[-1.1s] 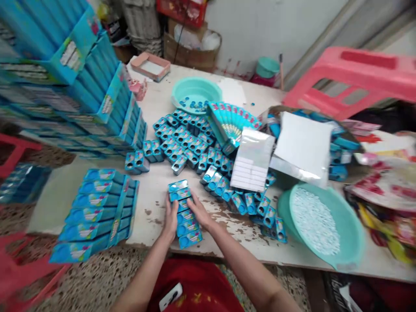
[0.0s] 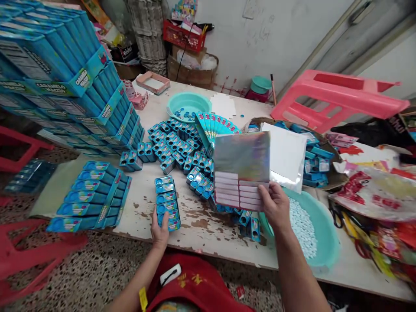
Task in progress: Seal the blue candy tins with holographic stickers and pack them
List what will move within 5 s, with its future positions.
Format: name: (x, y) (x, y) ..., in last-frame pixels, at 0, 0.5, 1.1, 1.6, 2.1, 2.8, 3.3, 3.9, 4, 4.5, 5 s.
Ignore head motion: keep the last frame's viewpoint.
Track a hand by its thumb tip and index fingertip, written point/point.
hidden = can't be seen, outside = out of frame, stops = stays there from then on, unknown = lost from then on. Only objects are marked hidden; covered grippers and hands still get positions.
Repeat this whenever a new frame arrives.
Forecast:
holographic sticker sheet: (242, 171) (211, 243) (212, 213) (226, 196) (221, 190) stops
holographic sticker: hidden hidden hidden hidden (219, 204) (169, 193) (159, 180) (163, 181) stops
left hand: (167, 214)/(158, 206) (203, 215)/(203, 206) (228, 189)/(225, 194) (231, 176)/(229, 180) (216, 201)/(215, 204) (167, 194)/(167, 196) (146, 176)/(150, 169) (152, 180)/(152, 178) stops
right hand: (259, 188)/(257, 185) (218, 222)/(214, 224) (231, 201)/(231, 186) (238, 194)/(236, 194) (226, 198)/(227, 200) (171, 190)/(174, 193) (162, 176)/(165, 179) stops

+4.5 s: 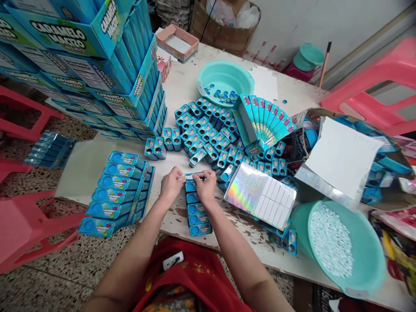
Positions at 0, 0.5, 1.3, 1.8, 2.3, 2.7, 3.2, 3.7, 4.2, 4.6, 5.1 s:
holographic sticker: hidden hidden hidden hidden hidden (283, 197) (198, 189) (196, 187) stops
left hand: (185, 177)/(183, 177) (187, 177)/(183, 177) (183, 183)/(185, 174) (263, 171)/(260, 171) (261, 170)/(257, 172) (282, 188)/(279, 177) (189, 191)/(189, 189) (185, 191)/(186, 189) (256, 172)/(256, 165) (255, 169)/(252, 170) (255, 169)/(252, 171)
right hand: (196, 174)/(196, 176) (196, 175)/(196, 176) (211, 176)/(210, 170) (264, 177)/(268, 169) (266, 183)/(265, 182) (295, 201)/(293, 204) (202, 188)/(203, 190) (200, 184)/(205, 180) (267, 174)/(272, 165) (259, 178)/(259, 171) (259, 180)/(259, 172)

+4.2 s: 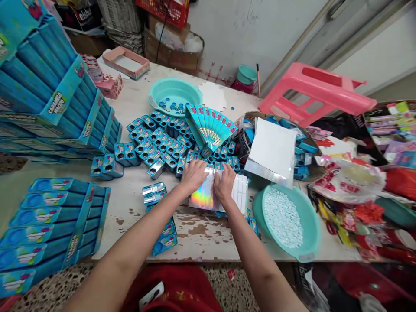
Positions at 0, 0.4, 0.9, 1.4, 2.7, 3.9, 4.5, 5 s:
holographic sticker: hidden hidden hidden (218, 184) (151, 215) hidden (157, 209) (157, 209)
left hand: (207, 173)/(207, 167) (210, 170)/(209, 172) (210, 170)/(209, 173) (211, 170)/(210, 172) (143, 219)/(144, 216) (172, 189)/(173, 188) (208, 171)/(207, 174) (214, 200)/(211, 186)
right hand: (218, 173)/(221, 164) (215, 178)/(214, 171) (215, 180)/(214, 173) (223, 184)/(222, 185) (154, 213)/(154, 215) (213, 182)/(214, 175) (212, 181)/(211, 177) (218, 200)/(220, 202)

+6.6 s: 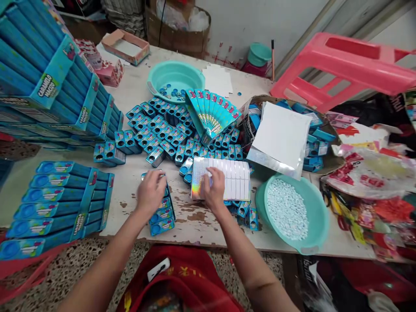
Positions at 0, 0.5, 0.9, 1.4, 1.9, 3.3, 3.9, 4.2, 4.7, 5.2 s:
holographic sticker: hidden hidden hidden (212, 185) (157, 230) hidden hidden hidden (163, 217) (163, 217)
holographic sticker: hidden hidden hidden hidden hidden hidden (210, 176) (201, 190) (157, 234) (160, 230)
left hand: (165, 177)/(166, 173) (200, 164)/(199, 162) (200, 162)/(199, 163) (203, 167)/(203, 162) (146, 232)/(148, 233) (200, 163)/(198, 163) (199, 161)/(198, 163) (198, 192)/(199, 185) (146, 236)/(147, 237) (147, 230)/(145, 224)
right hand: (207, 176)/(205, 169) (205, 168)/(205, 162) (207, 171)/(206, 169) (219, 183)/(221, 185) (161, 223)/(164, 227) (202, 168)/(203, 158) (215, 178)/(214, 179) (206, 191)/(207, 193) (161, 232)/(163, 233) (165, 224)/(177, 210)

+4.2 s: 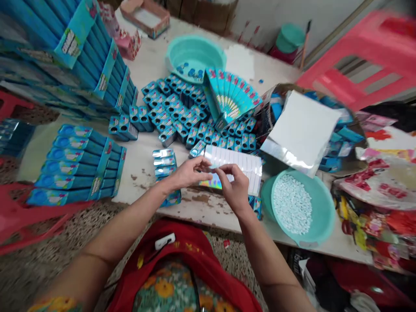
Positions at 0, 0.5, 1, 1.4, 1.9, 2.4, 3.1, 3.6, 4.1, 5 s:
holographic sticker sheet: (231, 170) (231, 170) (231, 170) (231, 170) (231, 170) (231, 170) (232, 175) (233, 174) (229, 172) (221, 168)
row of blue candy tins: (61, 164) (61, 164) (61, 164) (61, 164) (74, 170) (161, 187) stops
holographic sticker: (213, 170) (164, 207) (166, 204) (164, 204) (164, 204) hidden hidden hidden hidden hidden
holographic sticker: hidden hidden hidden hidden hidden hidden hidden hidden (216, 155) (148, 153)
left hand: (209, 171)/(210, 166) (154, 207)/(155, 208) (154, 203)/(153, 197) (143, 215)/(142, 195) (39, 160)/(81, 156) (151, 185)/(144, 168) (209, 149)/(208, 148) (211, 150)/(209, 156) (210, 147)/(209, 152) (136, 158)/(138, 159)
right hand: (219, 171)/(219, 174) (168, 205)/(170, 206) (172, 199)/(184, 189) (167, 196)/(179, 179) (83, 167)/(106, 154) (170, 183)/(172, 165) (214, 152)/(214, 150) (213, 154)/(210, 148) (223, 156)/(220, 157) (147, 153)/(149, 155)

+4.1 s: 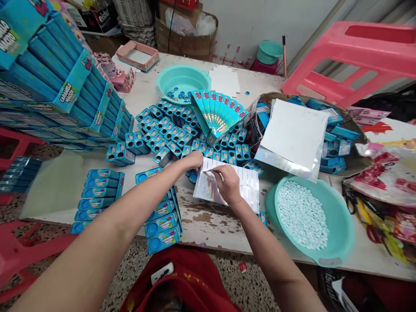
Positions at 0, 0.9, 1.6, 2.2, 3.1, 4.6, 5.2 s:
holographic sticker sheet: (227, 185) (212, 184) (212, 184) (226, 183) (234, 189) (229, 208) (226, 196)
holographic sticker: (209, 171) (140, 177) (145, 176) (149, 174) stops
left hand: (204, 162)/(203, 167) (126, 185)/(129, 185) (139, 190)/(140, 179) (207, 171)/(201, 159) (216, 182)/(205, 164) (224, 170)/(214, 170) (218, 164)/(213, 165)
right hand: (214, 171)/(213, 172) (137, 179)/(139, 180) (151, 170)/(152, 168) (249, 189)/(261, 184) (269, 191)/(269, 188) (251, 176)/(255, 178) (226, 172)/(225, 162)

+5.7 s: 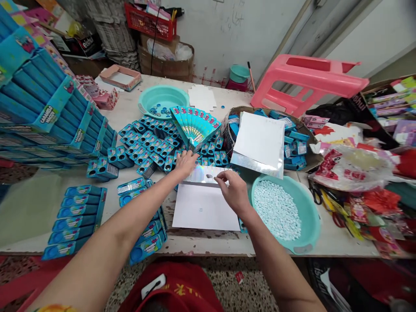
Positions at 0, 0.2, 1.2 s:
holographic sticker: (211, 177) (201, 179) (133, 198)
left hand: (199, 164)/(200, 160) (203, 175)/(205, 169) (117, 205)/(119, 202)
right hand: (216, 178)/(216, 180) (210, 181)/(211, 184) (145, 187)/(146, 181)

